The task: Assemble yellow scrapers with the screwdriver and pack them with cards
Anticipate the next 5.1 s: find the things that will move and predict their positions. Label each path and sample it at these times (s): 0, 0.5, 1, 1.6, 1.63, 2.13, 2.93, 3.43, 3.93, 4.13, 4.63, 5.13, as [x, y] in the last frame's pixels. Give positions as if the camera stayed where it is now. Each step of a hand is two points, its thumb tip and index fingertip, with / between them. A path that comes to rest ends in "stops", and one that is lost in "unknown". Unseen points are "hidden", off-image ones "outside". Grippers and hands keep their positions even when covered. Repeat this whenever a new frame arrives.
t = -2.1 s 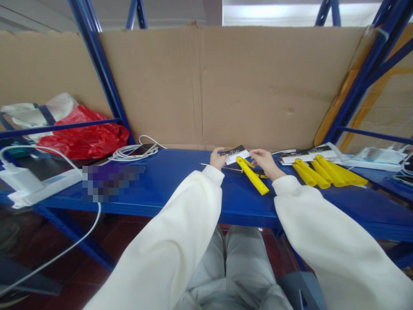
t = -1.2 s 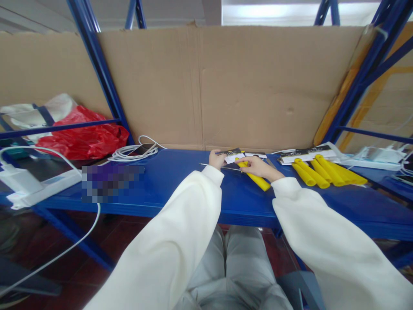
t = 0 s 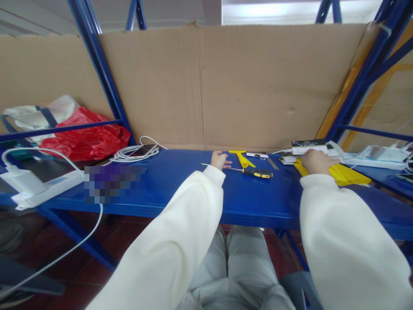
yellow scraper with card: [306, 151] [313, 158] [316, 165] stops
yellow scraper handle: [241, 158] [241, 158] [241, 159] [237, 158] [236, 158] [227, 155] [225, 160] [230, 165] [232, 168] stops
thin metal blade: [272, 164] [272, 164] [272, 164] [272, 164] [272, 164] [272, 164] [272, 164] [271, 161] [272, 161] [272, 161] [276, 159] [258, 149]
left hand: [228, 156]/[223, 150] [230, 159]/[229, 154] [235, 170]/[238, 168] [235, 169]/[238, 157] [235, 169]/[237, 156] [228, 153]/[223, 144] [227, 153]/[211, 142] [238, 158]/[238, 154] [242, 163]/[240, 159] [241, 164]/[241, 161] [243, 165]/[243, 163] [243, 163]/[246, 161]
right hand: [306, 158]/[304, 156] [289, 155]/[287, 152] [244, 165]/[239, 164] [245, 160]/[241, 157] [245, 160]/[241, 156] [238, 168]/[239, 161] [232, 174]/[231, 170] [270, 163]/[275, 162] [271, 162]/[277, 163] [274, 165]/[276, 164] [275, 161]/[277, 160] [257, 152]/[259, 155]

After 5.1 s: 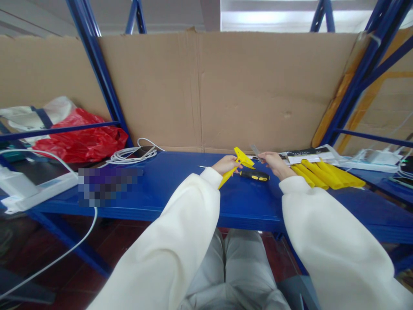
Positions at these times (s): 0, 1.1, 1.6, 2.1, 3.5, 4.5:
thin metal blade: [256, 152] [243, 157] [243, 157] [243, 159] [245, 163] [245, 163]
left hand: [241, 166]/[244, 164] [237, 169]/[239, 170] [233, 167]/[235, 162] [234, 168]/[239, 155] [236, 168]/[243, 162] [236, 169]/[243, 162]
right hand: [255, 154]/[257, 157] [243, 163]/[247, 165] [242, 165]/[248, 168] [240, 168]/[247, 170] [249, 167]/[250, 169] [248, 167]/[248, 170]

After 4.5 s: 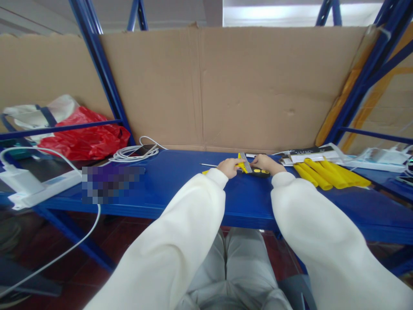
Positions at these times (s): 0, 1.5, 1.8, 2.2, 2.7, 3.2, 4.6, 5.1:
yellow clamp plate: hidden [261, 149] [259, 147] [249, 157] [245, 162] [245, 162] stops
left hand: [238, 168]/[245, 161] [237, 166]/[239, 152] [235, 165]/[236, 153] [236, 167]/[238, 155] [238, 169]/[241, 157] [239, 169]/[241, 157] [236, 165]/[241, 161] [236, 164]/[243, 156]
right hand: [250, 165]/[249, 168] [261, 147]/[264, 146] [255, 146]/[259, 146] [243, 154]/[250, 156] [241, 157]/[245, 160] stops

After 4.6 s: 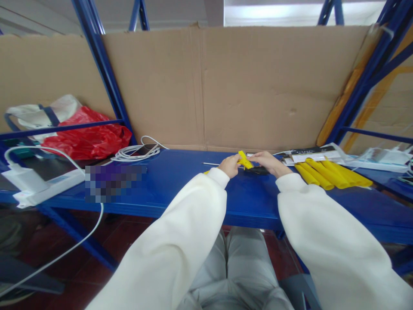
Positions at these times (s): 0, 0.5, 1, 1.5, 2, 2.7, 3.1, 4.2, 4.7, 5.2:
yellow clamp plate: [245, 159] [246, 159] [244, 157] [248, 164] [249, 166] [249, 166] [249, 166] [248, 167] [249, 168] [245, 160]
left hand: [237, 164]/[242, 160] [237, 164]/[244, 156] [239, 163]/[245, 155] [241, 169]/[247, 163] [242, 171]/[247, 164] [242, 171]/[248, 165] [242, 171]/[248, 165] [242, 171]/[247, 166] [242, 171]/[248, 167] [240, 165]/[244, 160]
right hand: [240, 157]/[248, 162] [242, 157]/[247, 162] [242, 157]/[244, 160] [269, 161]/[266, 158] [264, 160]/[260, 159] [265, 162]/[263, 164] [261, 161]/[260, 162] [245, 159]/[244, 160] [245, 158]/[244, 152] [243, 158]/[244, 160]

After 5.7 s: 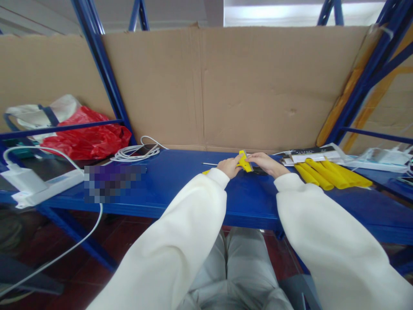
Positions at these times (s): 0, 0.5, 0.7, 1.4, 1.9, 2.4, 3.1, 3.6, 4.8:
yellow scraper handle: [237, 164] [237, 164] [238, 166] [238, 166] [238, 165] [228, 159] [230, 170] stops
yellow clamp plate: [245, 161] [245, 161] [247, 164] [247, 164] [246, 162] [234, 139] [235, 154] [235, 154] [228, 155]
black and yellow screwdriver: [254, 170] [254, 170] [254, 170] [254, 170] [254, 170] [254, 170] [254, 170] [254, 170] [251, 161]
left hand: [239, 167]/[242, 155] [239, 166]/[244, 157] [241, 168]/[247, 160] [241, 168]/[247, 160] [240, 167]/[246, 158] [236, 146]/[237, 148] [241, 161]/[241, 160] [241, 161]/[241, 160] [235, 159]/[234, 159]
right hand: [242, 160]/[244, 162] [258, 157]/[256, 154] [272, 165]/[267, 158] [266, 164]/[261, 162] [268, 163]/[265, 166] [263, 154]/[259, 155] [243, 156]/[243, 159] [242, 158]/[243, 158] [259, 166]/[263, 163]

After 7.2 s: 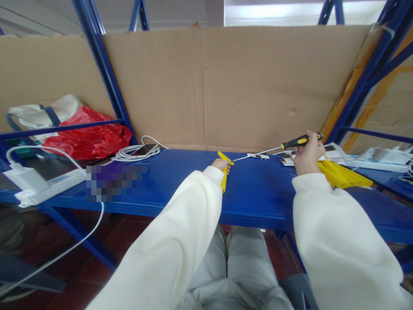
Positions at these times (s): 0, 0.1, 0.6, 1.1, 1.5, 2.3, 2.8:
black and yellow screwdriver: [287, 145] [286, 145] [285, 145] [279, 144] [280, 147] [279, 147] [278, 144]
left hand: [231, 162]/[232, 163] [232, 162]/[232, 163] [230, 162]/[232, 163] [227, 162]/[229, 162] [225, 158]/[228, 160] stops
right hand: [307, 133]/[311, 137] [304, 133]/[309, 137] [304, 133]/[305, 139] [303, 134]/[301, 139] [301, 136]/[302, 141] [301, 137]/[304, 142] [304, 137]/[298, 139]

